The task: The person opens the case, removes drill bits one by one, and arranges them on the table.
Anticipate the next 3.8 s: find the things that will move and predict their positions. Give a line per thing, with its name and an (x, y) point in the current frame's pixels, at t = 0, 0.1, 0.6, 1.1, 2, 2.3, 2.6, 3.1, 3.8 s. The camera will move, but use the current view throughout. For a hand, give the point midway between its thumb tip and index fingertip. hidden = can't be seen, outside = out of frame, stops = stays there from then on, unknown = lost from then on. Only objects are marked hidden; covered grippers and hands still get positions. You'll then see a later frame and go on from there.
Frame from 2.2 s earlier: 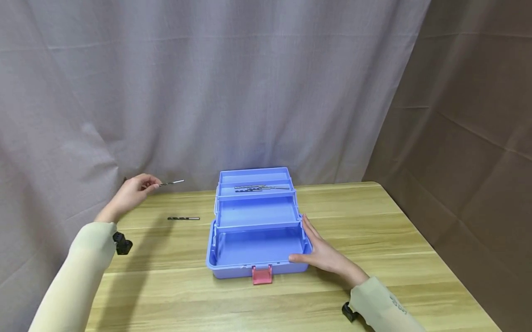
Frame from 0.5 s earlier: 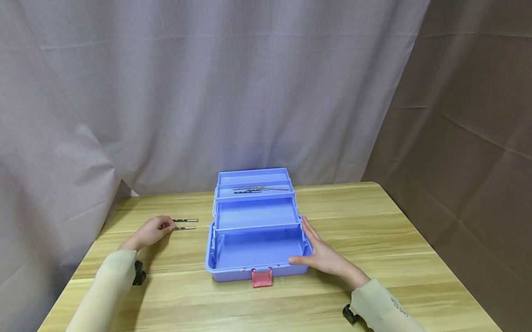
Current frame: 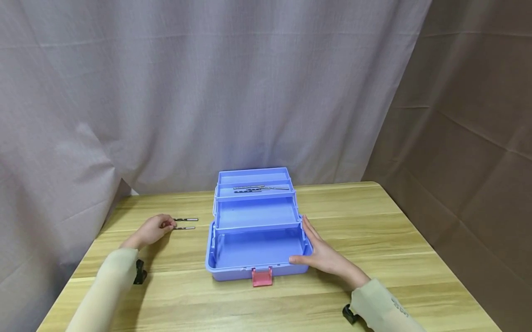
left hand: (185, 226) (185, 226) (186, 227) (186, 228) (187, 228) (188, 228) (189, 228) (183, 217) (187, 200)

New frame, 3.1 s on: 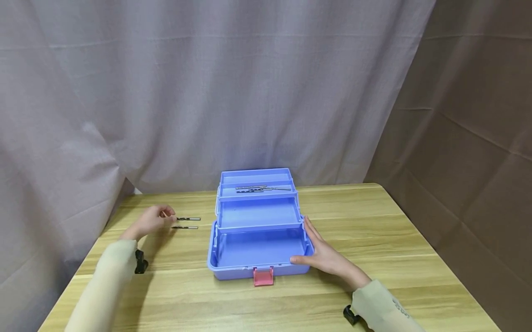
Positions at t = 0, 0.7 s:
left hand: (185, 217) (189, 200)

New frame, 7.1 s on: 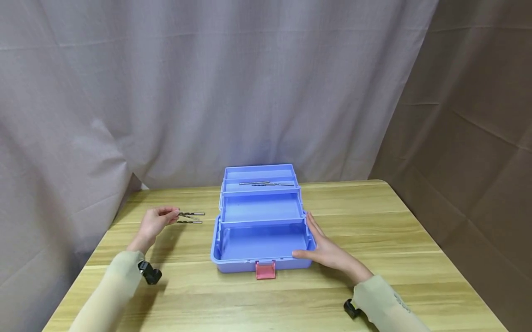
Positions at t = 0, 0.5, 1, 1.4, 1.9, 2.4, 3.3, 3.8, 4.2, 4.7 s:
black and silver drill bit: (189, 218) (190, 228) (189, 229) stops
left hand: (189, 210) (191, 222) (190, 224) (190, 225) (190, 226) (191, 228) (192, 228) (191, 226) (186, 208) (188, 183)

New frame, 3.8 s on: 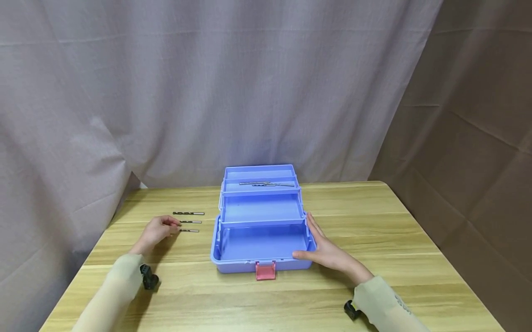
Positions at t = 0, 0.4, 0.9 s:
left hand: (190, 226) (185, 208) (188, 183)

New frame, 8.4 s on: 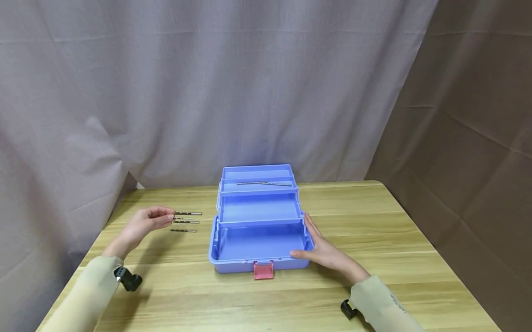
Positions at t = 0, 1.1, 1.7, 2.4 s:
thin silver drill bit: (177, 219) (183, 244) stops
left hand: (183, 215) (186, 238) (187, 240) (191, 239)

